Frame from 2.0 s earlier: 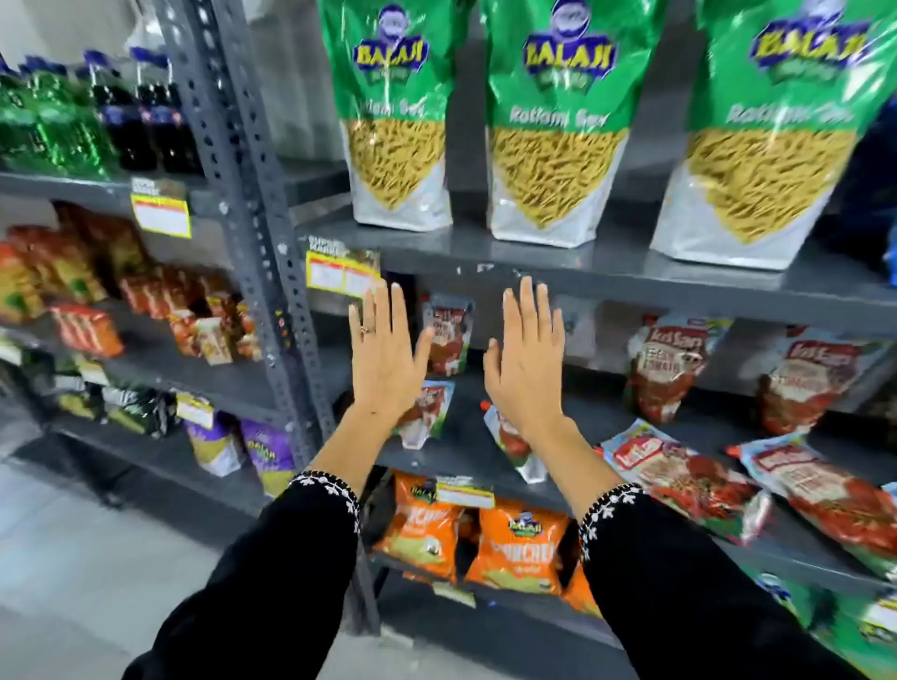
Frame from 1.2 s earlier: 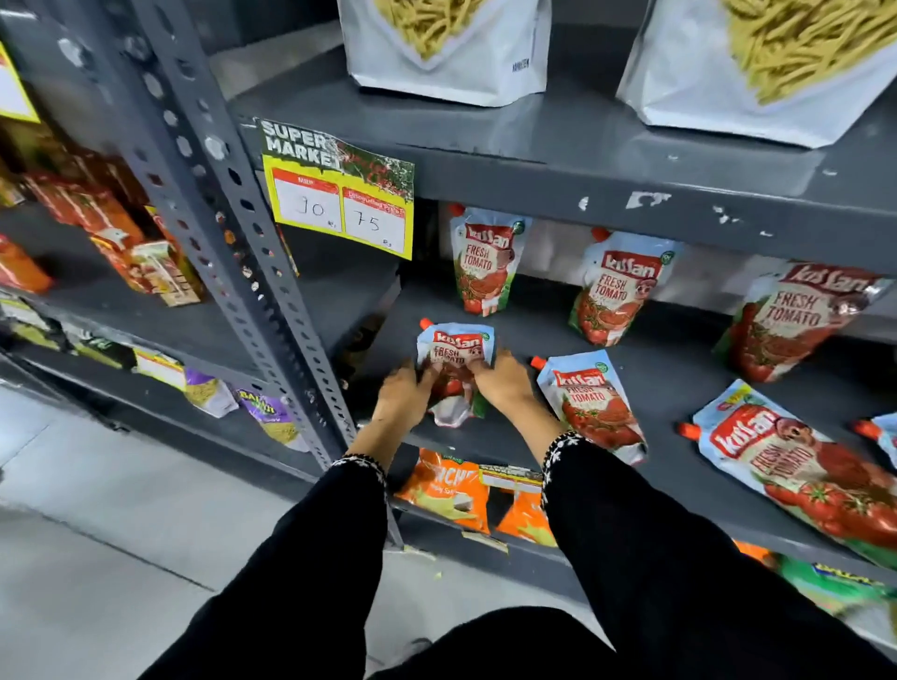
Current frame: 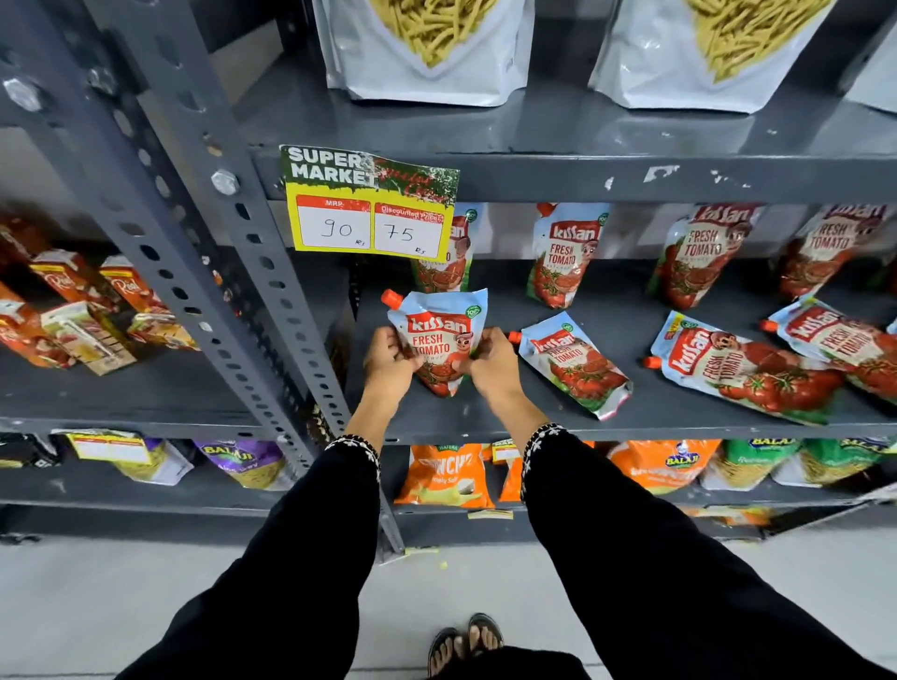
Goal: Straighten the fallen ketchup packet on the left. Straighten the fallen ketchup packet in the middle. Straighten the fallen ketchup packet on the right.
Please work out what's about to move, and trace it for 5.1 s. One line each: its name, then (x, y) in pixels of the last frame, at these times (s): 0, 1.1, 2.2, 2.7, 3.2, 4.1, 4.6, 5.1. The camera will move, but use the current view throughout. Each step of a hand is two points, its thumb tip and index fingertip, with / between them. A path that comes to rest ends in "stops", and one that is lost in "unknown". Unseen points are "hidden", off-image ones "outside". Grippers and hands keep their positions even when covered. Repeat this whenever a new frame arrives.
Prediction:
small Kissan ketchup pouch: (437, 341) (415, 346) stops
small Kissan ketchup pouch: (575, 365) (573, 365) (591, 333) (576, 347) stops
large Kissan ketchup pouch: (746, 369) (746, 369) (746, 369) (728, 367) (762, 368) (780, 324) (795, 320) (795, 320)
left hand: (421, 362)/(404, 338) (571, 378)/(569, 383) (608, 373)/(565, 375) (718, 370)/(684, 383) (744, 376)/(737, 374) (726, 314)/(716, 307) (829, 347)/(802, 354) (879, 353)/(840, 362)
right hand: (460, 371)/(466, 347) (609, 373)/(617, 371) (664, 377)/(661, 351) (803, 352)/(788, 338) (802, 361)/(821, 359) (793, 354)/(801, 333) outside outside/(893, 359)

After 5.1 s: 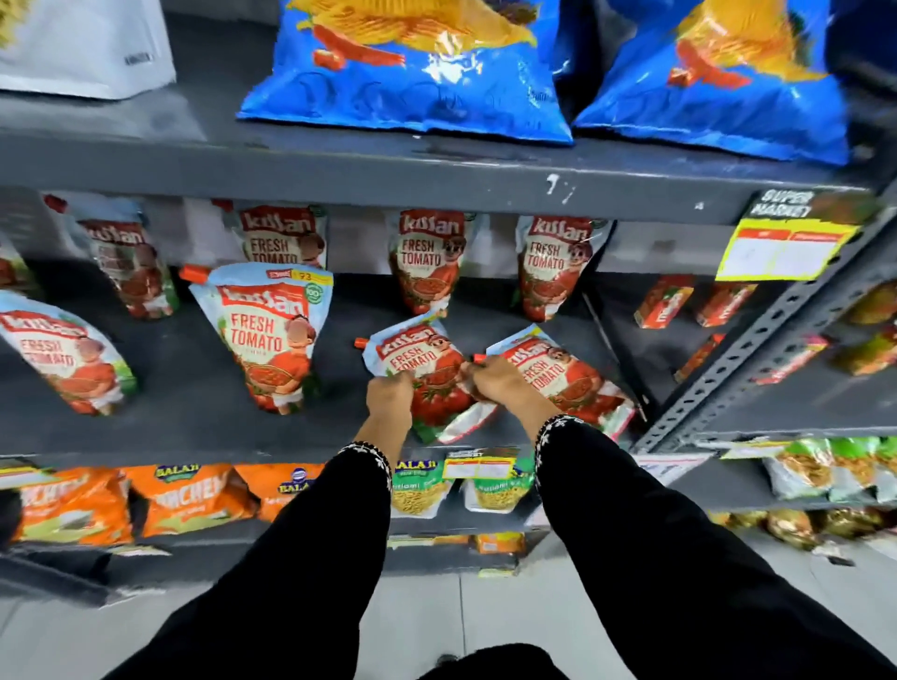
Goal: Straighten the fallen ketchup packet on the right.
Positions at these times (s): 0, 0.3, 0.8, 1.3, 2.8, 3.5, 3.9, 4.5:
large Kissan ketchup pouch: (429, 377) (430, 378) (437, 323) (445, 338) stops
large Kissan ketchup pouch: (565, 381) (565, 381) (565, 381) (565, 381) (584, 335) (591, 340) stops
left hand: (416, 372)/(403, 382) (416, 384)/(400, 388) (405, 353)/(387, 333) (408, 362)/(385, 362) (542, 338)/(536, 320) (562, 357)/(548, 345) (558, 362)/(543, 345) (549, 370)/(528, 353)
right hand: (459, 364)/(461, 379) (466, 393)/(467, 385) (465, 374)/(468, 344) (497, 371)/(501, 343) (631, 352)/(629, 340) (610, 385)/(607, 369) (613, 385)/(605, 369) (595, 379)/(596, 383)

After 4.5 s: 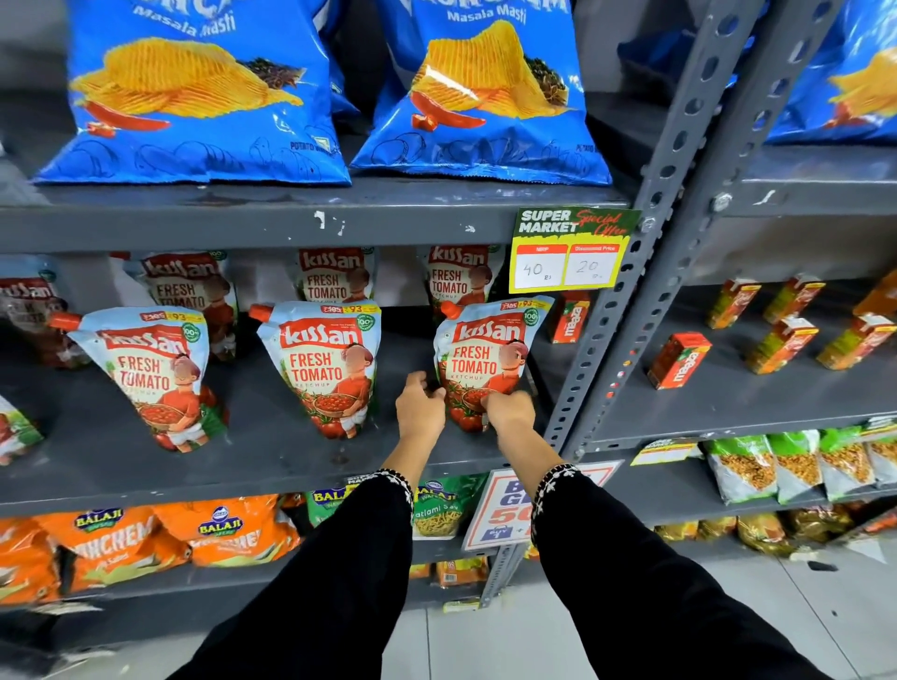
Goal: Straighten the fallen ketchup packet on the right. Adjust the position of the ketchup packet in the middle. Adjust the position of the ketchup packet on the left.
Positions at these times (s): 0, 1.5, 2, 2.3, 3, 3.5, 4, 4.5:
small Kissan ketchup pouch: (14, 428) (14, 428) (14, 428) (14, 428) (14, 428) (14, 428) (14, 428) outside
large Kissan ketchup pouch: (324, 366) (334, 365) (348, 372) stops
left hand: (440, 389)/(425, 374) (283, 376)/(279, 368) (170, 432)/(154, 435) (126, 404)/(103, 381) (106, 383)/(125, 369) (100, 390)/(107, 373) outside outside
right hand: (485, 395)/(493, 399) (339, 388)/(368, 374) (264, 430)/(282, 432) (171, 404)/(228, 383) (156, 411)/(190, 378) (156, 416)/(205, 380) (108, 435)/(166, 435) outside

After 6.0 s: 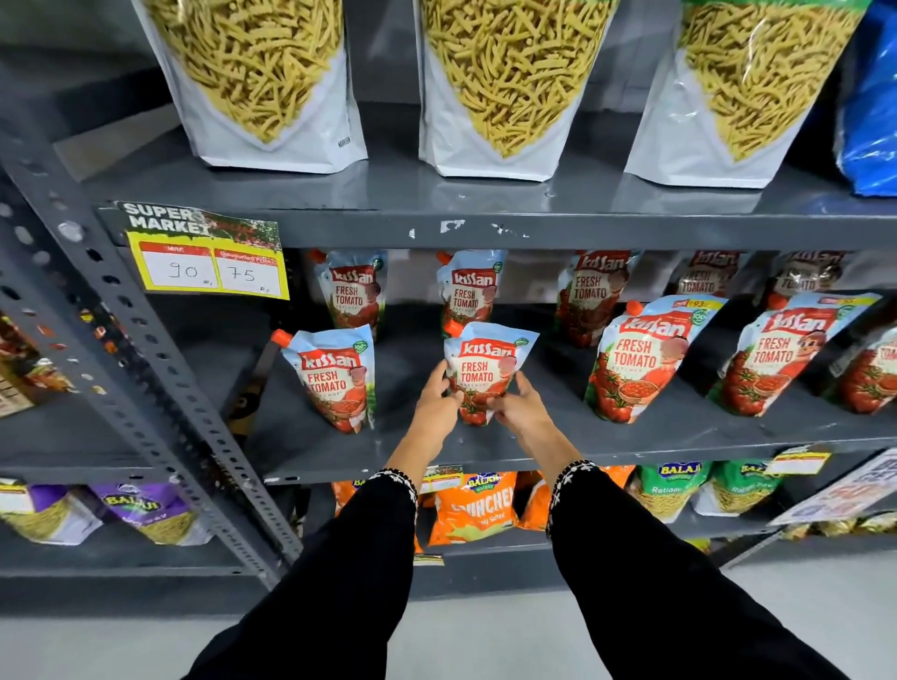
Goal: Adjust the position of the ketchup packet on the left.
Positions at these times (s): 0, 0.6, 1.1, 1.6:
left hand: (460, 393)/(447, 360) (343, 413)/(321, 420) (323, 402)/(311, 376) (321, 405)/(301, 386)
right hand: (486, 409)/(499, 377) (393, 418)/(403, 402) (351, 410)/(355, 388) (349, 418)/(364, 392)

